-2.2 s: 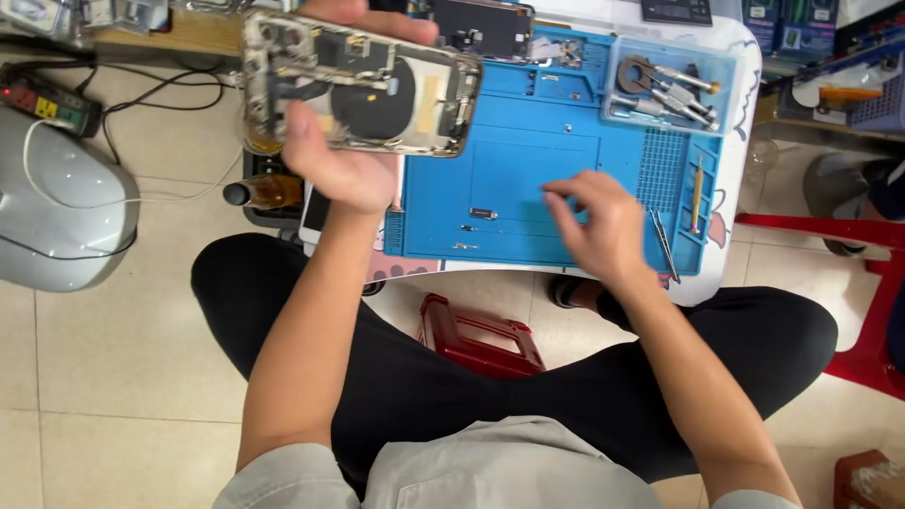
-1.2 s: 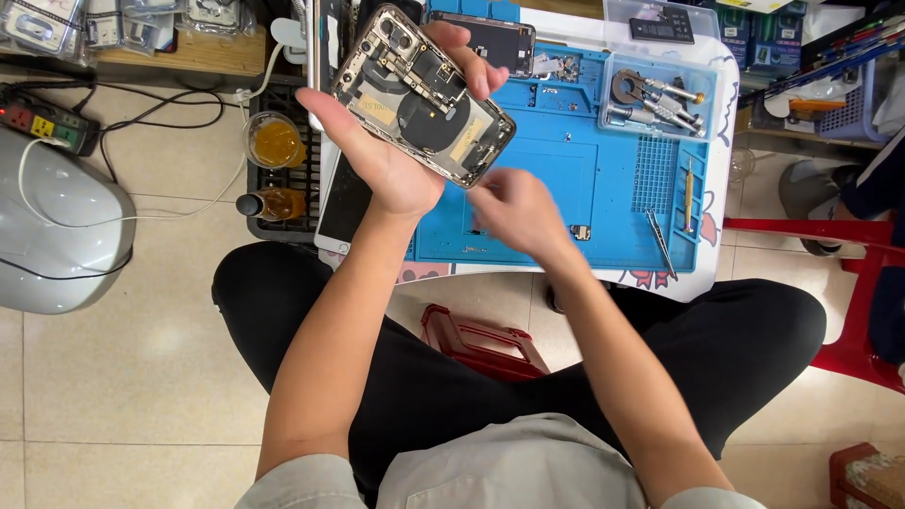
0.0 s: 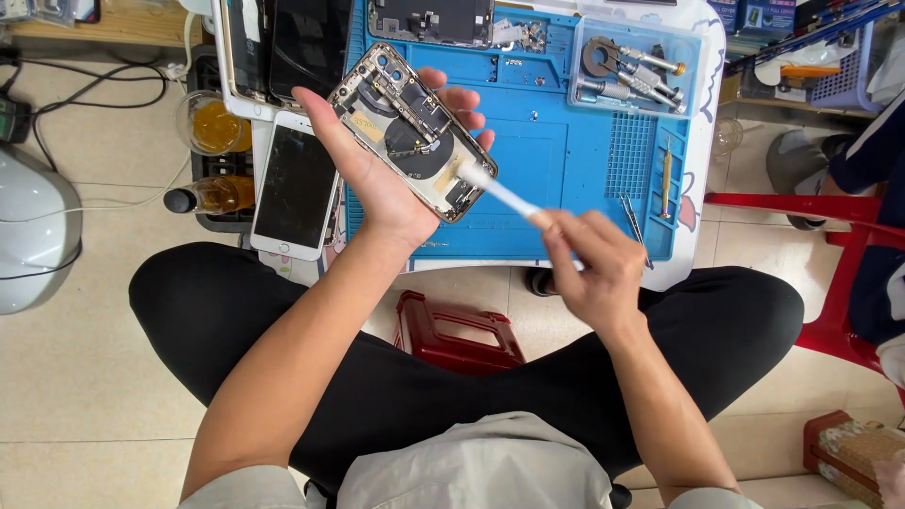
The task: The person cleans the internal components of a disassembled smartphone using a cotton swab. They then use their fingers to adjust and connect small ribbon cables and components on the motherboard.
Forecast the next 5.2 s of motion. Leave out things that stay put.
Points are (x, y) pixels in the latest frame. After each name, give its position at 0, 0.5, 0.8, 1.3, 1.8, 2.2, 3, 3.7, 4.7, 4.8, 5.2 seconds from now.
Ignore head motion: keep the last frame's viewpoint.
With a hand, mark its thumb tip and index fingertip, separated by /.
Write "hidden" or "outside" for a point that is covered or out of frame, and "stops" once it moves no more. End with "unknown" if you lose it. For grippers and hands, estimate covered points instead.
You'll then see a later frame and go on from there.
opened smartphone housing: (412, 133) (445, 159) (475, 194) (493, 219) (493, 219) (496, 224) (492, 221) (499, 234) (502, 240) (498, 233) (484, 198)
white and pink toothbrush: (526, 211) (538, 209) (576, 195) (591, 197) (602, 190) (586, 210) (574, 231) (591, 202) (564, 199) (548, 221) (568, 202)
left hand: (298, 97)/(438, 81) (355, 88)/(486, 120) (434, 103)/(527, 145) (478, 118)/(547, 195) (485, 121)/(548, 193) (487, 131)/(551, 190) (474, 130)/(546, 174) (483, 140)/(553, 202) (493, 140)/(556, 211) (486, 136)/(552, 207) (424, 130)/(521, 134)
right hand: (548, 228)/(537, 210) (560, 224)/(552, 211) (598, 212)/(592, 199) (607, 208)/(603, 198) (617, 200)/(615, 190) (604, 220)/(601, 216) (599, 232)/(593, 230) (610, 213)/(602, 208) (586, 210)/(579, 205) (573, 224)/(566, 220) (596, 224)/(594, 194)

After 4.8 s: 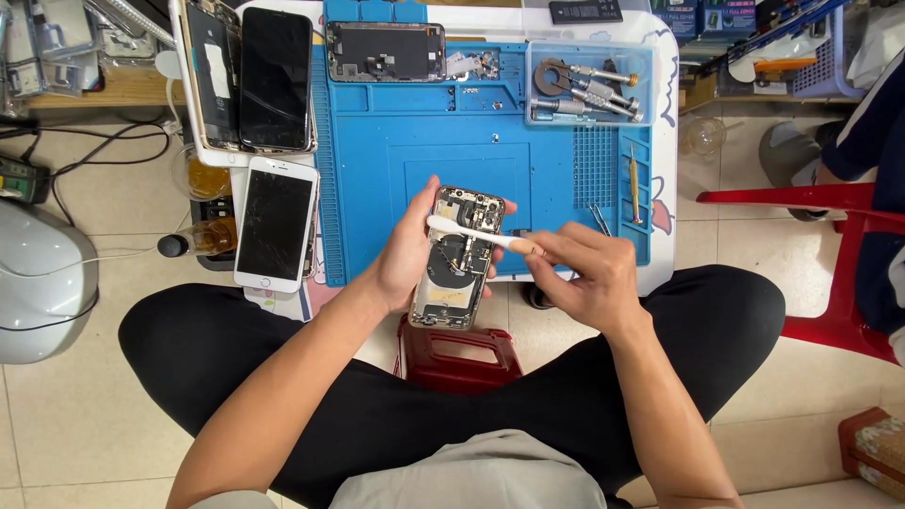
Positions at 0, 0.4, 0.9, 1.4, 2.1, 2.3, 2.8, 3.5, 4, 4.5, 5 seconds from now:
opened smartphone housing: (457, 257) (441, 226) (409, 198) (369, 185) (326, 179) (339, 180) (334, 178) (340, 181) (348, 190) (404, 213) (440, 244)
white and pink toothbrush: (505, 242) (523, 222) (496, 240) (463, 262) (462, 258) (486, 234) (490, 228) (472, 270) (483, 240) (508, 203) (515, 216)
left hand: (435, 168)/(508, 228) (374, 169)/(473, 162) (297, 206)/(430, 129) (252, 177)/(372, 115) (209, 176)/(318, 115) (225, 173)/(335, 113) (217, 177)/(332, 113) (223, 167)/(336, 115) (234, 161)/(342, 119) (311, 159)/(420, 143) (386, 156)/(487, 189)
right hand: (530, 243)/(520, 240) (552, 241)/(545, 212) (519, 259)/(503, 234) (489, 274)/(476, 255) (487, 272)/(470, 249) (510, 248)/(496, 230) (514, 236)/(501, 224) (496, 280)/(483, 267) (498, 246)/(489, 237) (533, 214)/(514, 205) (540, 225)/(525, 212)

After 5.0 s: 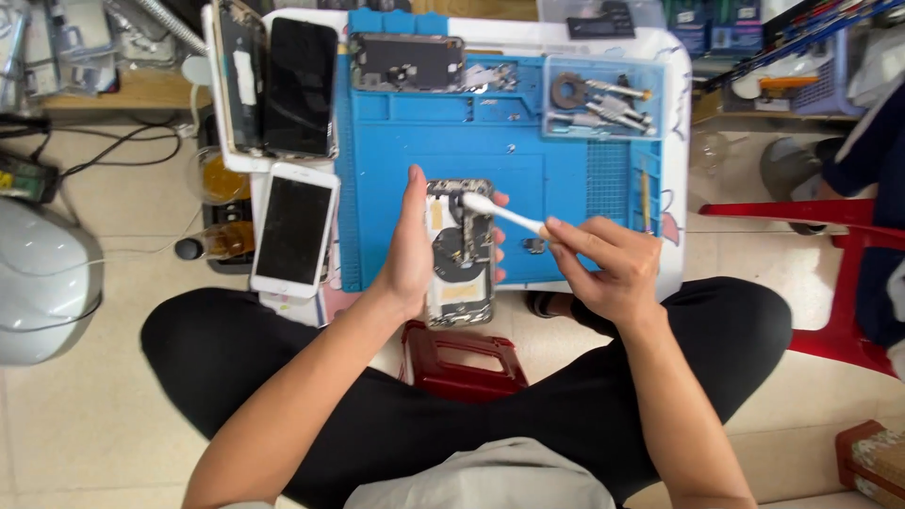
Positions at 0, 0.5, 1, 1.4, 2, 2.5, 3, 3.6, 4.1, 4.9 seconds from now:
opened smartphone housing: (460, 252) (468, 266) (479, 256) (479, 258) (478, 257) (470, 257) (472, 255) (464, 246) (469, 252) (469, 255)
white and pink toothbrush: (533, 226) (573, 220) (553, 233) (561, 222) (568, 236) (565, 236) (565, 234) (544, 246) (563, 231) (556, 239)
left hand: (410, 165)/(506, 199) (447, 183)/(512, 214) (480, 211)/(494, 184) (498, 239)/(505, 195) (499, 248)/(511, 192) (466, 216)/(492, 195) (469, 213)/(493, 192) (455, 205)/(484, 179) (455, 208)/(488, 186) (450, 211)/(480, 189)
right hand: (557, 236)/(544, 223) (574, 231)/(561, 215) (555, 234)/(540, 230) (558, 224)/(545, 217) (567, 238)/(552, 233) (561, 237)/(548, 231) (557, 237)/(547, 231) (542, 249)/(532, 247) (554, 235)/(545, 229) (546, 243)/(540, 241)

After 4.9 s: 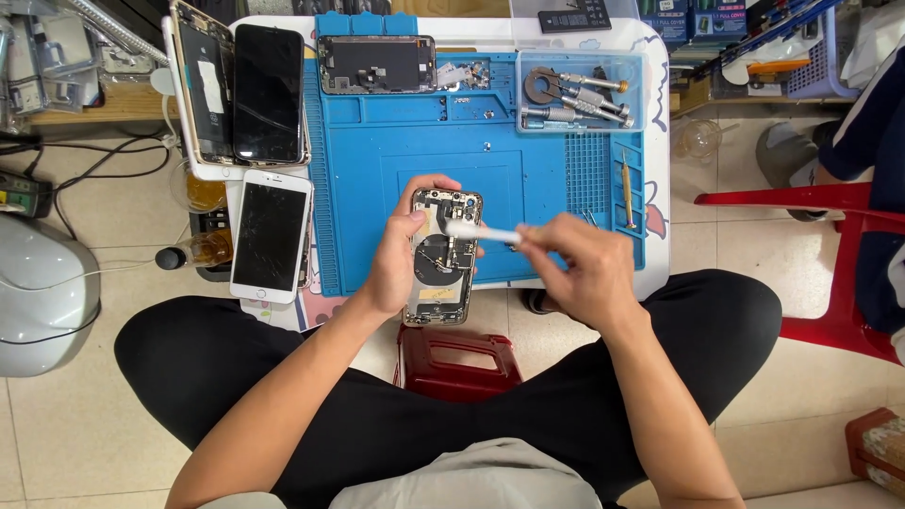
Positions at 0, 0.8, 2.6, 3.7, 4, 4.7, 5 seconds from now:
opened smartphone housing: (443, 256) (438, 253) (420, 220) (444, 208) (439, 204) stops
white and pink toothbrush: (519, 238) (497, 269) (327, 165) stops
left hand: (420, 212)/(453, 188) (419, 200)/(453, 179) (396, 169)/(413, 136) (417, 165)/(431, 142) (411, 163)/(426, 145) stops
right hand: (523, 240)/(515, 238) (510, 264)/(505, 267) (503, 129)/(505, 119) (554, 94)/(557, 83) (564, 77)/(570, 88) (578, 79)/(576, 93) (578, 72)/(589, 70)

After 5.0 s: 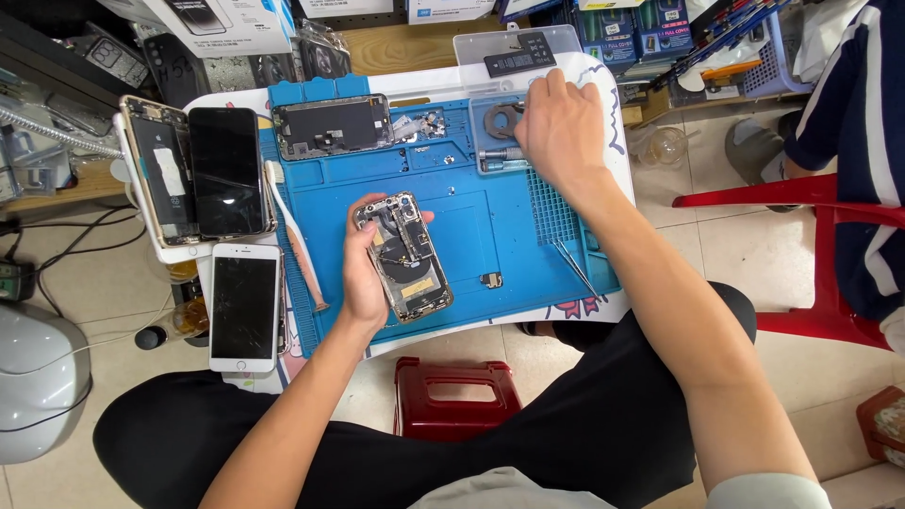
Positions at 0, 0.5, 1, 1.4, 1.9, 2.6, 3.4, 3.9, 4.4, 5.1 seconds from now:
opened smartphone housing: (403, 257) (404, 229) (408, 230) (414, 234) stops
small dark razor blade: hidden (542, 142) (481, 261) (461, 246) (453, 243) (449, 259) stops
left hand: (370, 224)/(384, 203) (350, 219)/(357, 184) (386, 237)/(361, 212) (398, 239)/(370, 217) (411, 264)/(387, 208) (416, 255)/(390, 213) (417, 260)/(391, 213) (418, 260)/(394, 210) stops
right hand: (529, 112)/(540, 109) (553, 147)/(551, 131) (484, 259)/(474, 255) (472, 238)/(464, 234) (459, 229)/(451, 229) (464, 254)/(457, 254) (463, 250)/(458, 253) (465, 255)/(456, 255) (459, 255)/(448, 256) (462, 254)/(448, 253)

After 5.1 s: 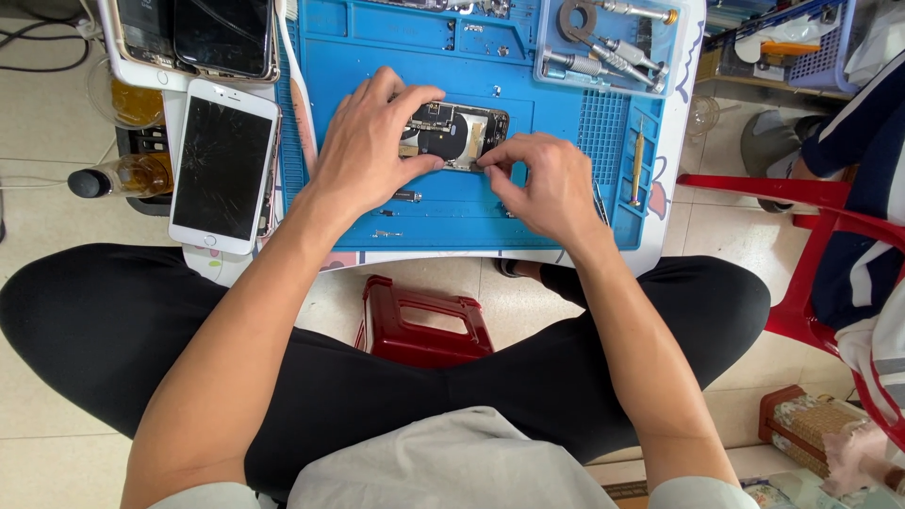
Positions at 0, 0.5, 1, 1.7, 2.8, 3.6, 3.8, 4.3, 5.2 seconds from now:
small dark razor blade: (477, 168) (473, 166) (468, 167) (483, 167) (479, 168) (474, 166) (471, 166) (460, 165) (451, 167)
left hand: (440, 165)/(437, 92) (439, 161)/(437, 92) (439, 153)/(436, 95) (438, 153)/(436, 94) (437, 152)/(436, 95) (438, 153)/(436, 96) (437, 153)/(437, 96) (433, 152)/(436, 95) (418, 153)/(436, 95)
right hand: (497, 168)/(480, 163) (491, 166)/(477, 163) (486, 164)/(473, 163) (499, 165)/(491, 164) (497, 168)/(484, 166) (491, 165)/(477, 165) (488, 167)/(475, 164) (479, 166)/(467, 164) (467, 164)/(456, 161)

